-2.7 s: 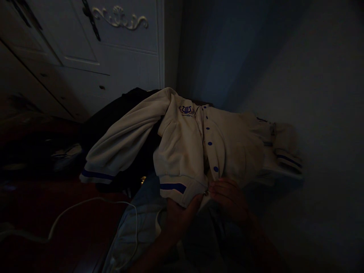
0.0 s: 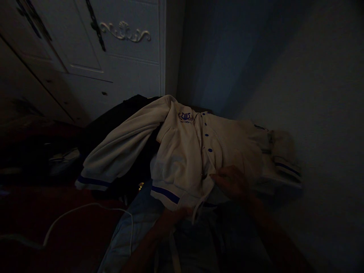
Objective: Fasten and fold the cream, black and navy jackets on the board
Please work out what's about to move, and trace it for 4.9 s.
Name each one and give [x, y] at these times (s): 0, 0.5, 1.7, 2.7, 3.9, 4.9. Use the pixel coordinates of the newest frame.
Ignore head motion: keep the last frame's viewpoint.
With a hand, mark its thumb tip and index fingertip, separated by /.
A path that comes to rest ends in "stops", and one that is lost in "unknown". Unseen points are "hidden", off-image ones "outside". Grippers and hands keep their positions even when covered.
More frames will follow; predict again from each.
left hand: [191, 211]/[184, 195] [198, 182]/[190, 176] [199, 172]/[198, 170] [200, 175]/[195, 170] [195, 147]/[193, 140] [192, 143]/[191, 135]
right hand: [215, 178]/[211, 177] [215, 182]/[209, 177] [205, 173]/[209, 171] [202, 172]/[208, 166] [200, 148]/[206, 142] [202, 152]/[203, 150]

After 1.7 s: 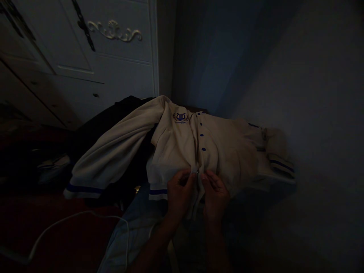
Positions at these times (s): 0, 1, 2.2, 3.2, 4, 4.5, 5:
cream varsity jacket with blue snaps: [198, 154] [198, 154] [194, 157] [193, 159] [192, 160] [198, 159] [198, 157]
left hand: [195, 173]/[195, 171] [196, 176]/[192, 171] [190, 148]/[188, 141] [187, 144]/[187, 136] [185, 139]/[183, 145] [201, 140]/[197, 147] [201, 149]/[201, 146]
right hand: [202, 174]/[205, 172] [199, 173]/[204, 166] [196, 148]/[202, 142] [198, 153]/[199, 150] [197, 153]/[197, 153] [208, 147]/[206, 144] [206, 147]/[208, 143]

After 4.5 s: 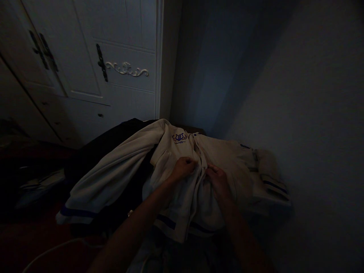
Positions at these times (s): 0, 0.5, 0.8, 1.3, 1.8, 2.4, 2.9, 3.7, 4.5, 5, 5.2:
cream varsity jacket with blue snaps: [195, 179] [195, 177] [193, 178] [194, 178] [194, 178] [194, 178] [193, 179] [192, 178] [193, 171] stops
left hand: [198, 161]/[195, 167] [198, 169]/[198, 166] [198, 168]/[197, 163] [196, 169]/[194, 163] [196, 169]/[195, 166] [194, 168]/[194, 162] [193, 166]/[192, 160] [190, 155]/[189, 151] [191, 149]/[187, 149] stops
right hand: [205, 168]/[203, 164] [203, 167]/[204, 163] [197, 167]/[201, 162] [201, 169]/[201, 165] [200, 171]/[200, 165] [197, 168]/[201, 164] [197, 169]/[201, 165] [191, 154]/[198, 151] [196, 148]/[195, 147] [193, 154]/[196, 151] [195, 153]/[196, 151]

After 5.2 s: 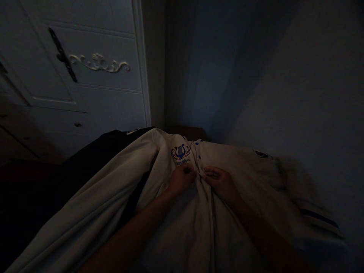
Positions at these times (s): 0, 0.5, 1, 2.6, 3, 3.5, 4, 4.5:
cream varsity jacket with blue snaps: [204, 207] [204, 208] [204, 208] [203, 207] [200, 205] [201, 198] [200, 196] [202, 193]
left hand: [195, 173]/[194, 173] [196, 173]/[193, 171] [197, 171]/[193, 170] [193, 172]/[194, 167] [196, 170]/[189, 176] [192, 151]/[188, 150] unknown
right hand: [202, 175]/[203, 169] [202, 172]/[204, 169] [202, 174]/[204, 169] [199, 165]/[200, 160] [194, 156]/[195, 151] [206, 147]/[205, 143] stops

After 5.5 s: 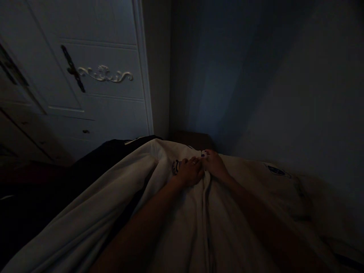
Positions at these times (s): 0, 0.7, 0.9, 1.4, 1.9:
left hand: [204, 171]/[203, 162] [204, 172]/[202, 164] [201, 165]/[202, 161] [204, 169]/[197, 157] [204, 171]/[199, 161]
right hand: [202, 157]/[204, 151] [201, 151]/[201, 155] [201, 154]/[198, 154] [198, 157]/[196, 151] [197, 156]/[196, 152]

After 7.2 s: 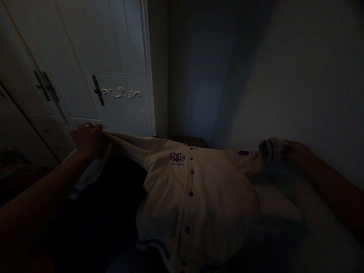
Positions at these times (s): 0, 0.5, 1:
left hand: [105, 134]/[100, 130] [194, 175]/[196, 166] [192, 174]/[193, 176]

